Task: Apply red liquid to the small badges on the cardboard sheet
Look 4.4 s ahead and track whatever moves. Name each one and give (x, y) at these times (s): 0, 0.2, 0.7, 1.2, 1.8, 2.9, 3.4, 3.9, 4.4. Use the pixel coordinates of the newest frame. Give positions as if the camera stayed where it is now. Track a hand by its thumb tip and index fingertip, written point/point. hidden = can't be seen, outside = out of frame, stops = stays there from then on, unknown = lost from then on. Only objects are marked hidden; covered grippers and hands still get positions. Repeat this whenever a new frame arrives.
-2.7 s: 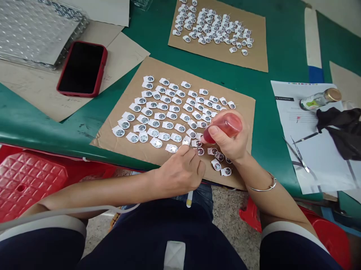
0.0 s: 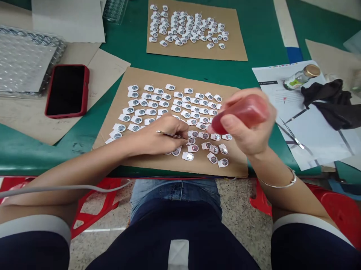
red squeeze bottle: (240, 116) (246, 138) (218, 147) (217, 147) (218, 146) (221, 145) stops
metal tweezers with yellow end: (171, 136) (171, 134) (171, 130) (170, 130) stops
right hand: (218, 121)/(227, 106) (238, 140)/(250, 116) (206, 146)/(215, 137) (205, 146)/(213, 137) (207, 144)/(215, 137) (210, 142)/(217, 137) (211, 141)/(217, 136) stops

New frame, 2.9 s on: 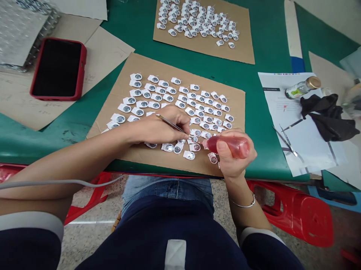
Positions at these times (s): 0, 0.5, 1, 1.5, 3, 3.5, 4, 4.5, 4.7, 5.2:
red squeeze bottle: (227, 146) (228, 145) (228, 145) (227, 144) hidden hidden (287, 128) (279, 123) (264, 120) (271, 116)
metal tweezers with yellow end: (172, 125) (172, 125) (172, 125) (172, 125) (175, 126) (151, 91) (122, 78) (150, 111) (149, 105) (147, 85)
left hand: (187, 138)/(186, 138) (187, 138)/(186, 138) (187, 138)/(187, 138) (188, 137)/(187, 138) (185, 138)/(187, 140) (184, 106)/(181, 104) (167, 77)/(164, 77) (176, 99)/(178, 104) (174, 96)/(176, 97) (170, 86)/(174, 76)

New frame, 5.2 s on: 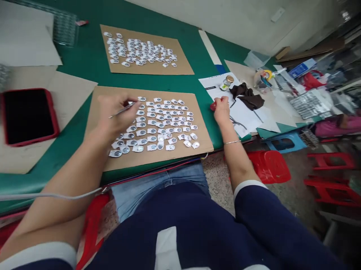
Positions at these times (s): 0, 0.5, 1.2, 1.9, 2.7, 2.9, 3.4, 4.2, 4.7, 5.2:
metal tweezers with yellow end: (122, 110) (128, 113) (114, 103) (139, 103) (192, 109) (201, 115) (212, 106) (213, 113) stops
dark brown cloth: (247, 96) (247, 96) (247, 96) (247, 96) (247, 96) (246, 93) (244, 98) (237, 106) stops
small round badge on white tab: (168, 136) (168, 136) (166, 138) (167, 128) (203, 116) (210, 121) (218, 113) (216, 119) (215, 121) (213, 121)
left hand: (139, 107)/(139, 100) (146, 108)/(145, 111) (117, 85)/(137, 105) (155, 101)/(155, 115) (209, 117)/(201, 119) (217, 121)/(209, 124) (224, 114)/(219, 115) (216, 122)/(215, 122) stops
right hand: (218, 108)/(215, 100) (173, 134)/(170, 133) (167, 138)/(168, 137) (167, 128)/(169, 128) (251, 94)/(243, 97) (246, 89)/(248, 90) (240, 100)/(237, 103) (223, 116)/(222, 117) (219, 118)/(219, 120) (219, 119)/(219, 121)

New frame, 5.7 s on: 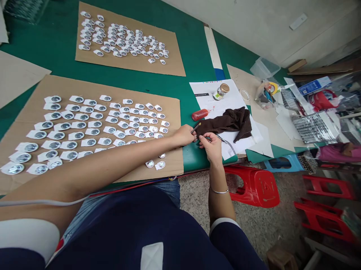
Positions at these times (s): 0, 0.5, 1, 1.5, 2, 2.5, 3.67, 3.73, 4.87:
metal tweezers with yellow end: (195, 128) (196, 128) (196, 128) (196, 128) (193, 126) (191, 121) outside outside outside
small round badge on white tab: (196, 138) (196, 137) (196, 137) (196, 137) (199, 136) (199, 132) (109, 162) (107, 162) (123, 156)
left hand: (195, 139)/(195, 140) (197, 139)/(196, 139) (195, 139)/(195, 139) (194, 139)/(195, 139) (200, 138)/(198, 137) (201, 134)/(198, 132) outside outside outside
right hand: (200, 136)/(202, 137) (200, 136)/(202, 139) (199, 136)/(201, 140) (200, 137)/(201, 141) (224, 125)/(224, 132) (213, 132)/(213, 134) (118, 157)/(122, 158) (120, 154)/(125, 153) (198, 117)/(193, 110)

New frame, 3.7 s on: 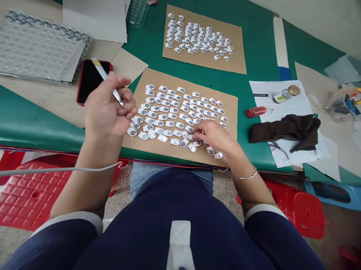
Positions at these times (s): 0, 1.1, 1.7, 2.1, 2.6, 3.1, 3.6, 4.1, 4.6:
red squeeze bottle: (257, 112) (252, 112) (276, 107) (255, 110) (276, 118) (293, 128) (248, 127) (251, 138) (252, 130)
metal tweezers with yellow end: (113, 89) (79, 135) (99, 106) (103, 106) (132, 118) (174, 168) (176, 165) (185, 164) (189, 171)
small round badge on white tab: (191, 137) (205, 134) stops
left hand: (115, 75)/(127, 82) (115, 120)/(112, 113) (122, 100)/(121, 95) (124, 101)/(124, 96) (158, 113)/(158, 106) (189, 155)/(195, 150) (187, 155)/(193, 149) (194, 156)/(199, 153) (199, 162)/(204, 157)
right hand: (194, 134)/(195, 134) (255, 115)/(251, 107) (292, 108)/(275, 103) (266, 108)/(255, 108) (293, 118)/(276, 115) (316, 129)/(287, 122) (256, 126)/(244, 120) (262, 136)/(245, 131) (256, 129)/(246, 125)

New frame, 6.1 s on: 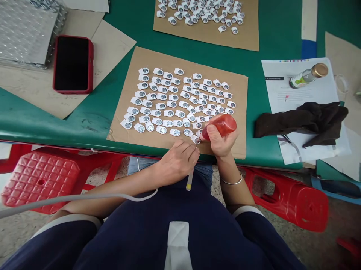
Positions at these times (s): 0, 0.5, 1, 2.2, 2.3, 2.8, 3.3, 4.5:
red squeeze bottle: (219, 127) (217, 128) (217, 127) (220, 130) (220, 130) (222, 130) (222, 132) (228, 150)
metal tweezers with yellow end: (191, 175) (191, 176) (191, 176) (190, 174) (190, 174) (189, 173) (187, 170) (186, 121)
left hand: (197, 156)/(198, 153) (197, 156)/(197, 154) (197, 156)/(197, 154) (196, 156)/(198, 153) (196, 156)/(198, 153) (196, 156)/(197, 154) (192, 154)/(197, 155) (196, 135)/(194, 137)
right hand: (207, 127)/(209, 124) (205, 128)/(207, 125) (205, 127)/(208, 124) (205, 129)/(209, 126) (206, 129)/(210, 126) (208, 130)/(213, 126) (208, 132)/(213, 128) (217, 144)/(223, 139)

